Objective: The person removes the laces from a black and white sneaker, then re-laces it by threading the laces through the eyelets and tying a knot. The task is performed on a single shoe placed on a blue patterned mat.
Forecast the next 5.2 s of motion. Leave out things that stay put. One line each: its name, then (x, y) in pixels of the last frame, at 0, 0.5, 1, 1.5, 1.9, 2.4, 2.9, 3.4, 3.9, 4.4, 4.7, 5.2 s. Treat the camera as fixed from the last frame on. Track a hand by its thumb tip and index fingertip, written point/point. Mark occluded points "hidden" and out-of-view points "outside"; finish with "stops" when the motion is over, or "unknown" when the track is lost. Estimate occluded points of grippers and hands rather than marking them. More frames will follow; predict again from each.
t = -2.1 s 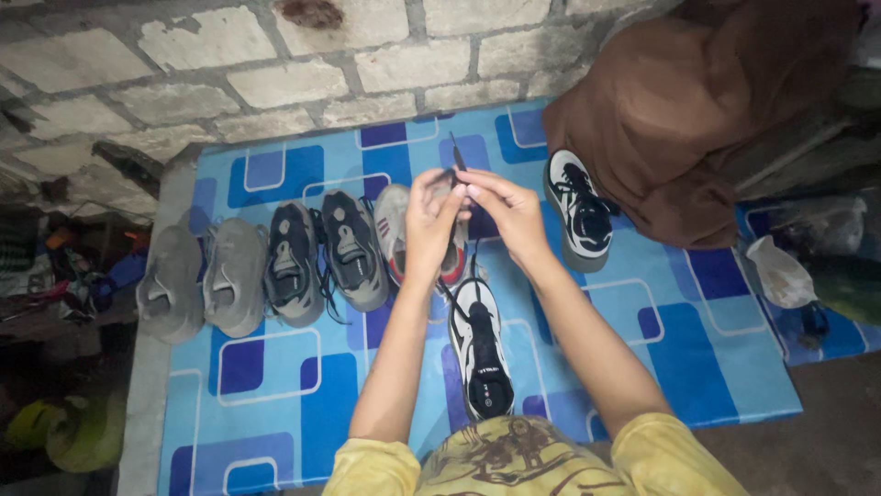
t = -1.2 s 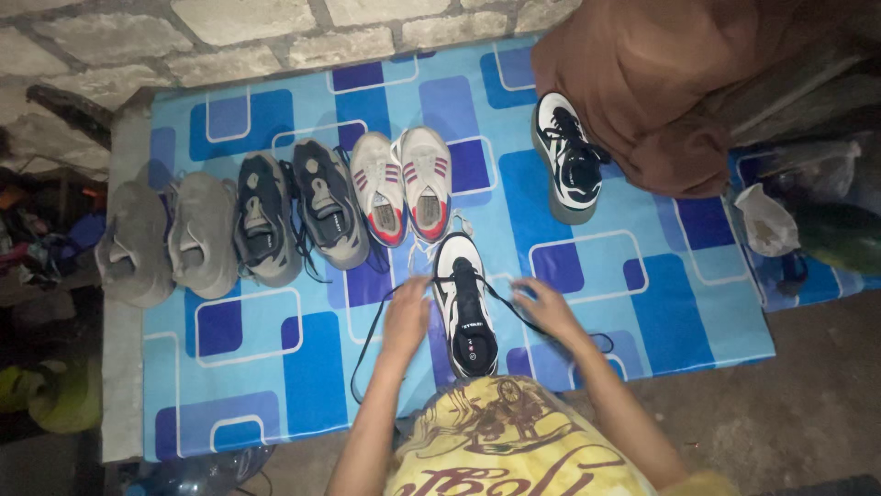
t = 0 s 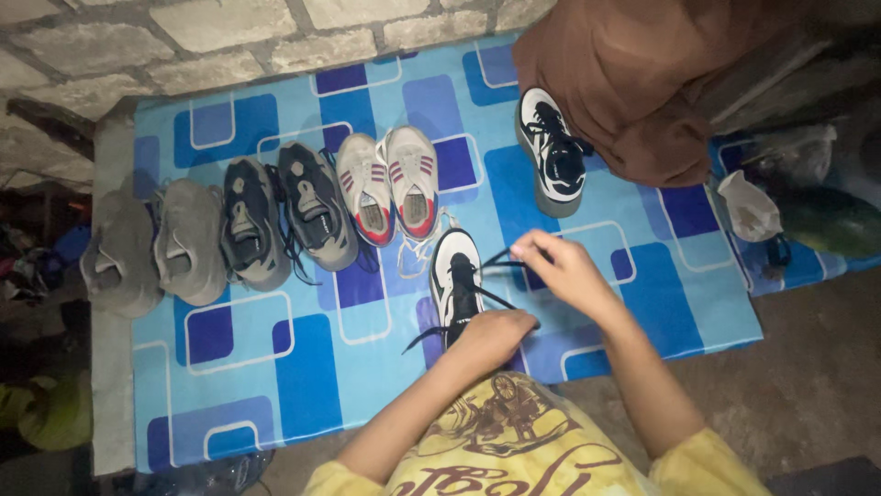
black shoelace: (482, 280) (468, 288) (458, 259) (465, 247) (456, 273) (459, 285) (466, 289) (465, 293) (458, 269) (465, 286) (482, 314) (473, 295)
black and white sneaker: (458, 292) (461, 306) (456, 303) (455, 305) (456, 303) (456, 299) (457, 300) (458, 299) (462, 302) (463, 305) stops
left hand: (525, 333)/(528, 329) (460, 297)/(442, 266) (398, 250)/(407, 240) (460, 302)/(441, 285) (461, 301)/(441, 285) (452, 299)/(442, 292) (452, 297)/(441, 286) (452, 298)/(443, 290) (453, 297)/(445, 292) (452, 292)/(445, 285) (451, 296)/(448, 276) (450, 294)/(443, 277)
right hand: (518, 251)/(517, 252) (459, 277)/(443, 257) (546, 270)/(536, 279) (547, 161)/(530, 167) (445, 256)/(440, 251) (442, 274)/(437, 259) (447, 275)/(439, 269) (443, 280)/(437, 271) (457, 290)/(457, 284) (480, 335)/(485, 330) (545, 385)/(549, 382) (511, 311)/(509, 296)

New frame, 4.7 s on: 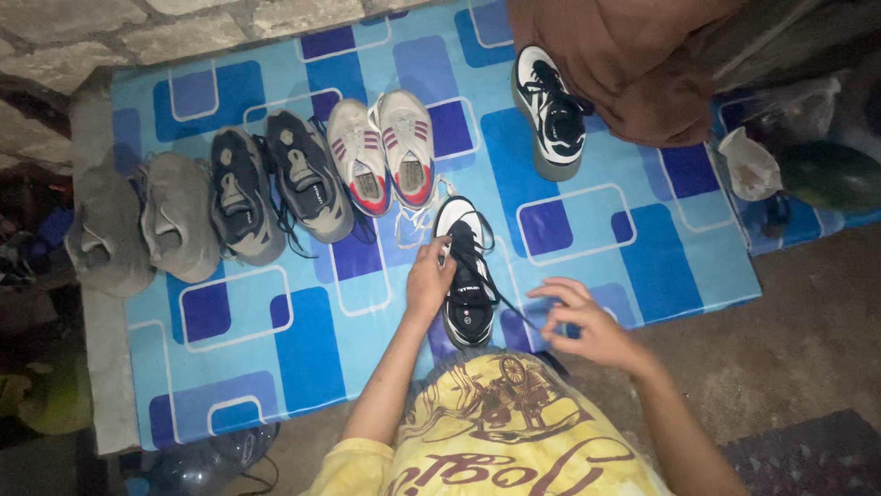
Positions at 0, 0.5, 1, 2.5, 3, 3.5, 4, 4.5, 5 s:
black shoelace: (485, 276) (473, 258) (458, 241) (461, 251) (461, 254) (470, 257) (469, 266) (466, 260) (481, 247)
left hand: (452, 260)/(448, 240) (450, 258)/(442, 241) (450, 255)/(436, 238) (449, 253)/(435, 231) (447, 256)/(450, 234) (457, 279)/(459, 246) (456, 287)/(460, 289) (384, 287)/(395, 293) (390, 329)/(389, 315)
right hand: (549, 342)/(554, 339) (513, 272)/(510, 258) (463, 256)/(461, 254) (460, 275)/(462, 268) (460, 290)/(464, 285) (482, 275)/(484, 269) (492, 282)/(496, 269) (510, 263)/(500, 267) (616, 242)/(616, 227)

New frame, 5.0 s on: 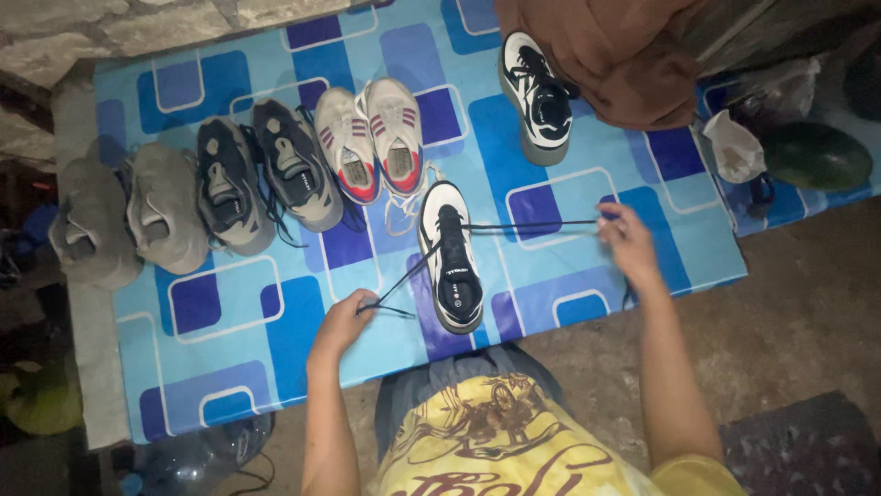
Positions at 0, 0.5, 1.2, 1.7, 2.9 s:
black shoelace: (465, 230) (473, 239) (473, 246) (449, 192) (458, 230)
left hand: (376, 314)/(375, 300) (426, 283)/(428, 275) (452, 263)/(451, 260) (443, 265)/(443, 253) (442, 260)/(442, 246)
right hand: (599, 221)/(600, 207) (599, 295)/(621, 285) (540, 233)/(537, 231) (495, 193)/(488, 195) (469, 247)/(468, 242)

